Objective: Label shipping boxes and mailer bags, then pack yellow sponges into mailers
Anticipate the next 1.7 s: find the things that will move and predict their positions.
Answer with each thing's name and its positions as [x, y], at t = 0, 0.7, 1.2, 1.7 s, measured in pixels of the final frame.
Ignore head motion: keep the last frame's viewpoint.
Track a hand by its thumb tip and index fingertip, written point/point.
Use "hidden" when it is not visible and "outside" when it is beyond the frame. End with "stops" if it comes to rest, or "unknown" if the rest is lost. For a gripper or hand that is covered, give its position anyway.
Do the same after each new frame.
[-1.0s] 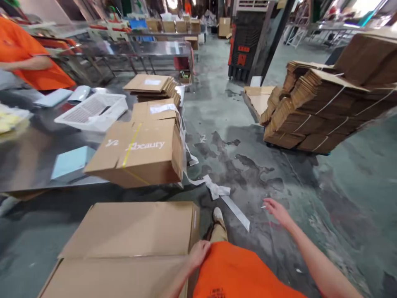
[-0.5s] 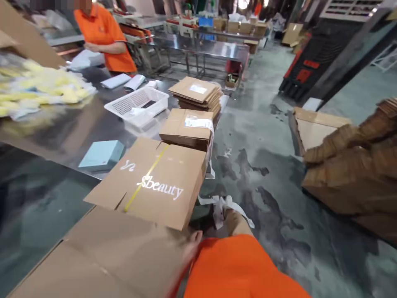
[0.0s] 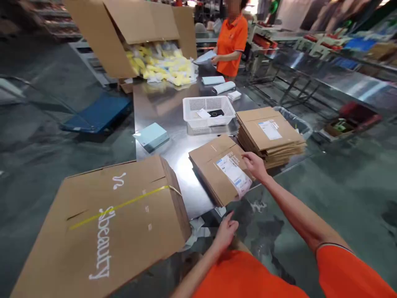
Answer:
stack of labeled flat cardboard boxes: [270, 137] [270, 137] [270, 137] [264, 143]
left hand: [236, 225]/[233, 215] [239, 206]/[228, 203] [231, 121]/[232, 126] [236, 118]/[237, 124]
right hand: [244, 160]/[240, 159] [229, 153]/[230, 145] [284, 110]/[279, 111] [273, 116]/[267, 115]

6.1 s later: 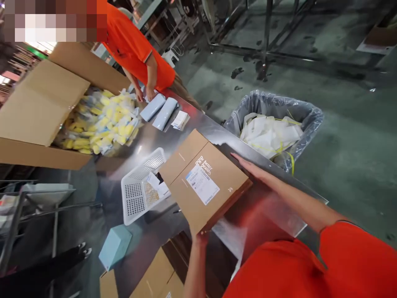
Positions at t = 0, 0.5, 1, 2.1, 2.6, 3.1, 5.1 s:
stack of labeled flat cardboard boxes: [203, 184] [206, 158] [197, 193] stops
right hand: [238, 160]/[229, 155] [238, 149]/[231, 156] unknown

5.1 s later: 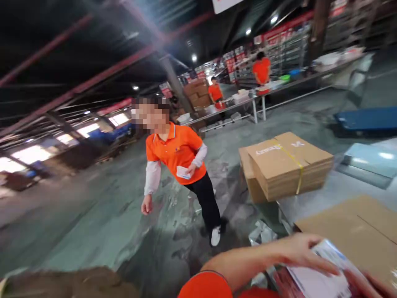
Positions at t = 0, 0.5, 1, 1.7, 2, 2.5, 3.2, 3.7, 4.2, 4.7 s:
strip of shipping labels: [323, 273] [306, 268] [276, 227] [346, 267] outside [325, 278] [279, 222] [325, 265] outside outside
flat cardboard box: hidden hidden hidden [379, 245] [379, 245] [379, 245] [379, 245] [369, 250] hidden hidden
left hand: [336, 272]/[332, 259] [325, 261]/[322, 263] [281, 234]/[279, 237] [352, 286]/[343, 284] outside [331, 275]/[325, 269] [279, 227]/[277, 233] [321, 276]/[326, 280] outside outside

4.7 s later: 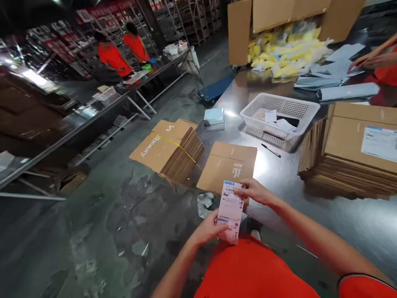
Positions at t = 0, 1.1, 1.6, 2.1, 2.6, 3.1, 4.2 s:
strip of shipping labels: [230, 212] [202, 186] [217, 192] [237, 201] [221, 200] [198, 212] [234, 206]
flat cardboard box: [228, 168] [228, 168] [252, 164] [367, 134] [367, 134] [367, 134] hidden
flat cardboard box: hidden hidden [226, 168] [226, 168] [226, 168] [226, 168] [388, 131]
left hand: [231, 221]/[234, 211] [198, 189]/[202, 188] unknown
right hand: [231, 193]/[234, 196] [210, 191]/[210, 176] [293, 174]/[295, 166] [324, 153]/[326, 138] [221, 190]/[224, 195] [227, 164]/[229, 157] outside

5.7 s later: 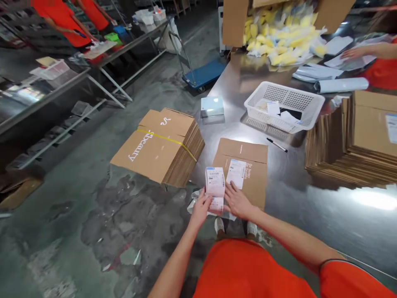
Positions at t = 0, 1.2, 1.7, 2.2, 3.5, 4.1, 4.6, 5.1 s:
strip of shipping labels: [215, 188] [266, 226] [235, 205] [209, 188] hidden hidden hidden [253, 225]
left hand: [212, 196]/[213, 197] [265, 233]/[260, 231] [237, 206]/[232, 207] [210, 196]/[210, 196] unknown
right hand: [222, 199]/[220, 184] [265, 200]/[259, 198] [239, 176]/[239, 178] [224, 191]/[223, 177] unknown

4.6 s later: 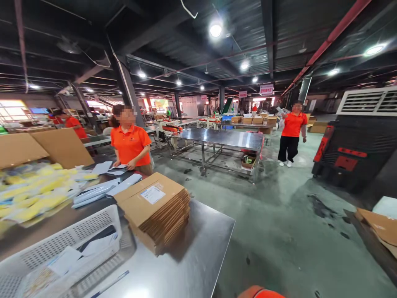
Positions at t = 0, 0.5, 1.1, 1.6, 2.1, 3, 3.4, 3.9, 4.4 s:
flat cardboard box: hidden outside outside outside [151, 189] [62, 285] [62, 285] [62, 285] hidden

